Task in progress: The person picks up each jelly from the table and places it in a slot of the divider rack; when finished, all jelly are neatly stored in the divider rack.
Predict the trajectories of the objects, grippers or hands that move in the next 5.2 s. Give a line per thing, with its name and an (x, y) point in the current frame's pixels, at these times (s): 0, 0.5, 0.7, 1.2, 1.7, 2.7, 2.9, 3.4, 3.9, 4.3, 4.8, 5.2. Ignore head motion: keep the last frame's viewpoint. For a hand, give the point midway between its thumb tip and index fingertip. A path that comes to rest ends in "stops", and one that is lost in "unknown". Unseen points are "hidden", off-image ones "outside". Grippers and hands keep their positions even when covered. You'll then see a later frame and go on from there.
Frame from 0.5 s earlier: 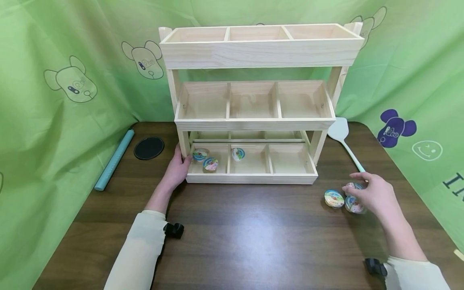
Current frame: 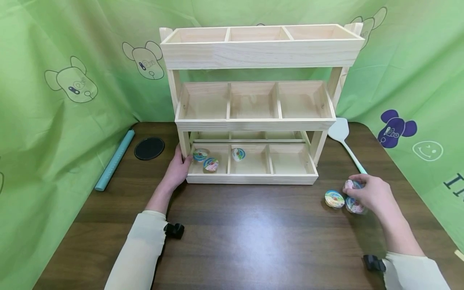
pink jelly cup: (352, 187) (347, 180) (339, 176) (313, 169) (292, 166) (270, 160) (265, 159) (253, 161) (251, 164) stops
right hand: (355, 186) (348, 179) (340, 177) (313, 169) (292, 166) (270, 160) (265, 160) (252, 163) (249, 167) (250, 166) (258, 158) (276, 161)

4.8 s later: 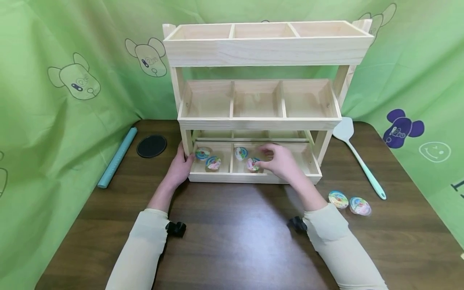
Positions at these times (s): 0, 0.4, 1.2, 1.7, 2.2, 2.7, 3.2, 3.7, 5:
yellow jelly cup: (338, 199) (338, 199) (338, 199) (338, 199) (338, 199) (341, 199) (342, 194) (332, 183) (300, 164)
right hand: (261, 157) (280, 160) (315, 179) (331, 189) (337, 194) (337, 200) (339, 193) (328, 182) (300, 164)

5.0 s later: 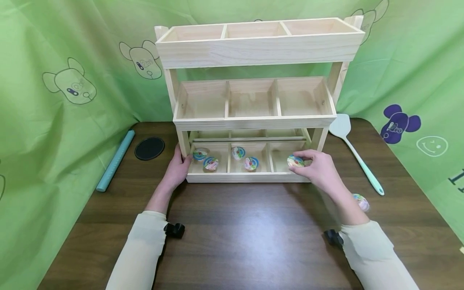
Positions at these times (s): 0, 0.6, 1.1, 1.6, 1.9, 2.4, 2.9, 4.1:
yellow jelly cup: (296, 162) (284, 160) (281, 157) (278, 152) stops
right hand: (296, 162) (285, 160) (280, 157) (278, 152) (279, 151) (283, 150) (295, 157) (348, 181)

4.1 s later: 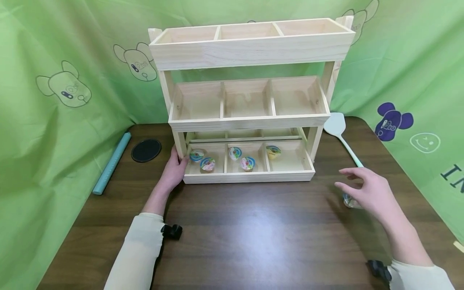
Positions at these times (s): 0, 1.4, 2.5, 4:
pink jelly cup: (351, 201) (344, 184) (310, 162) (288, 160)
right hand: (343, 179) (345, 184) (310, 161) (289, 161)

